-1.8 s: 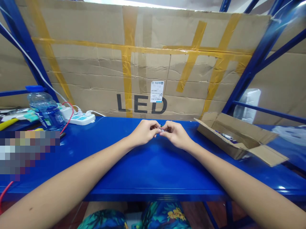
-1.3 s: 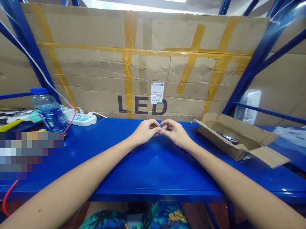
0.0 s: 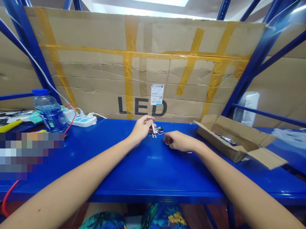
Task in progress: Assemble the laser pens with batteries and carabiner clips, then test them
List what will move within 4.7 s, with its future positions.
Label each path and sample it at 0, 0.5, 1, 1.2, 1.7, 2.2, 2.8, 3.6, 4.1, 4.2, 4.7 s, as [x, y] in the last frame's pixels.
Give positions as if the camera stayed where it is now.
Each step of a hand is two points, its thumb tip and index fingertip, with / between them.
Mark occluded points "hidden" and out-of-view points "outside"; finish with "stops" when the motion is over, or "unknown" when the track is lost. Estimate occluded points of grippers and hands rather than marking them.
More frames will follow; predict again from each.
silver laser pen: [153, 128] [156, 127] [156, 128] [155, 128] [157, 131] stops
silver carabiner clip: [166, 142] [163, 129] [163, 130] [162, 130] [163, 132] [164, 130] [164, 130] [165, 137] [166, 142] [166, 140] [165, 137]
left hand: [152, 120]/[155, 120] [160, 127]/[162, 126] [163, 131]/[161, 134] [160, 129]/[159, 132] [158, 133]/[158, 136] [161, 133]/[160, 134] [160, 133]/[161, 133] [160, 129]/[160, 130] [160, 128]/[159, 130] [158, 126]/[157, 128] [154, 124]/[154, 126]
right hand: [173, 145]/[166, 143] [165, 130]/[163, 126] [163, 132]/[165, 129] [163, 130]/[163, 132] [163, 131]/[168, 133] [165, 132]/[167, 134] [166, 130]/[167, 134] [161, 132]/[162, 137] [159, 133]/[160, 135] [161, 134]/[159, 134] [161, 135]/[158, 135]

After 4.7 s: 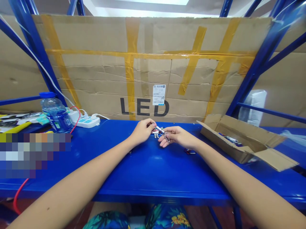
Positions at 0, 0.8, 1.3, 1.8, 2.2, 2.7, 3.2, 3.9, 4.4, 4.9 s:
silver laser pen: [160, 130] [161, 132] [159, 136] [159, 135] [160, 135] [159, 136] [159, 136] [161, 133] stops
left hand: [156, 125]/[156, 127] [141, 108]/[157, 117] [142, 109]/[159, 120] [143, 109]/[159, 121] [143, 110]/[159, 121] [143, 110]/[158, 121] [143, 110]/[159, 121] [143, 110]/[158, 121] [143, 110]/[159, 121] [162, 126]/[163, 126]
right hand: [163, 136]/[160, 135] [161, 133]/[159, 136] [160, 137]/[156, 138] [160, 137]/[156, 139] [160, 137]/[154, 136] [159, 138]/[154, 138] [160, 138]/[154, 137] [162, 135]/[160, 138] [161, 136]/[159, 140] [161, 133]/[164, 135]

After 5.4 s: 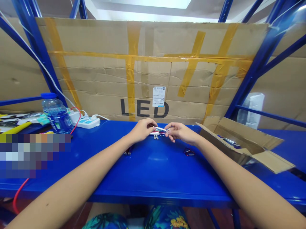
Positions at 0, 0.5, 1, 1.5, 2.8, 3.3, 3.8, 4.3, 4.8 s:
silver laser pen: [160, 129] [153, 122] [153, 125] stops
silver carabiner clip: [168, 132] [160, 123] [160, 126] [160, 127] [161, 128] [161, 128] [161, 128] hidden hidden
purple laser pen: hidden [131, 149] [131, 149] [131, 149] [131, 149] [131, 148] [155, 146] [167, 133] [162, 135]
small metal end cap: hidden [129, 156] [129, 156] [129, 156] [129, 156] [136, 150] [143, 144] [147, 146] [147, 146]
left hand: [156, 128]/[158, 128] [150, 122]/[152, 122] [150, 124]/[151, 124] [150, 126]/[152, 126] [142, 125]/[143, 126] [133, 139]/[134, 141] [143, 142]/[142, 144] [154, 137]/[158, 139] [150, 139]/[154, 142]
right hand: [166, 133]/[165, 129] [161, 123]/[158, 123] [161, 125]/[157, 125] [161, 125]/[158, 125] [162, 121]/[158, 122] [137, 150]/[128, 149] [158, 153]/[155, 151] [170, 136]/[168, 133] [166, 140]/[161, 135]

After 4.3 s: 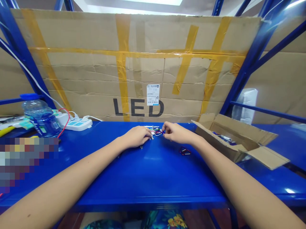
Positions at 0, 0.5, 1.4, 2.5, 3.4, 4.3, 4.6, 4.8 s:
purple laser pen: [163, 132] [157, 135] [154, 135] stops
button cell batteries: [151, 137] [146, 140] [146, 142] [146, 142] [147, 143] [147, 142] [152, 134] hidden
left hand: [149, 138]/[153, 140] [144, 139]/[148, 142] [149, 131]/[152, 132] [145, 141]/[148, 143] [152, 133]/[154, 134] [146, 142]/[146, 144] [150, 133]/[151, 134] [151, 134]/[154, 135]
right hand: [165, 136]/[163, 133] [161, 140]/[155, 135] [152, 138]/[150, 139] [155, 140]/[151, 141] [153, 138]/[151, 140] [155, 139]/[154, 141] [154, 140]/[153, 141] [152, 141]/[153, 142]

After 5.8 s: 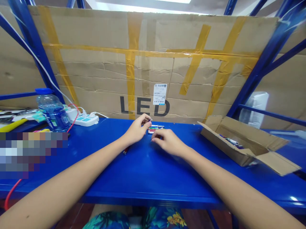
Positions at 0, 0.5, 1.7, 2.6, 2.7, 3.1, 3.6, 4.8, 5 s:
purple laser pen: [147, 122] [155, 130] [157, 131] [158, 132] [158, 132] [155, 130] [153, 131] [155, 133] [156, 132]
small metal end cap: [153, 140] [160, 129] [160, 130] [161, 133] [161, 132] [159, 130] [157, 130] [160, 132] [159, 132]
purple carabiner clip: hidden hidden hidden hidden hidden hidden [188, 152] [164, 135] [164, 135]
left hand: [152, 123]/[152, 122] [158, 132]/[157, 131] [159, 131]/[160, 133] [159, 134]/[161, 135] [159, 134]/[161, 135] [158, 130]/[158, 135] [157, 131]/[158, 133] [160, 135]/[162, 135] [159, 133]/[158, 136]
right hand: [154, 138]/[153, 141] [161, 127]/[161, 130] [160, 128]/[163, 131] [160, 133]/[165, 134] [160, 133]/[163, 134] [161, 133]/[158, 134] [187, 143]/[191, 144] [161, 134]/[164, 135] [161, 133]/[162, 137]

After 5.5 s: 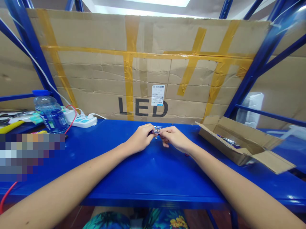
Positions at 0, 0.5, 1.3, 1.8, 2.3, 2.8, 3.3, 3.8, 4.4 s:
purple carabiner clip: [161, 132] [161, 132] [163, 130] [165, 142] [169, 143] [168, 144] hidden hidden hidden
left hand: [156, 133]/[153, 137] [157, 132]/[158, 131] [153, 131]/[154, 130] [157, 134]/[159, 133] [150, 118]/[156, 122] [145, 114]/[156, 122] stops
right hand: [158, 133]/[162, 139] [163, 133]/[164, 139] [166, 128]/[164, 133] [158, 133]/[160, 140] [160, 133]/[164, 138] [158, 134]/[163, 138] stops

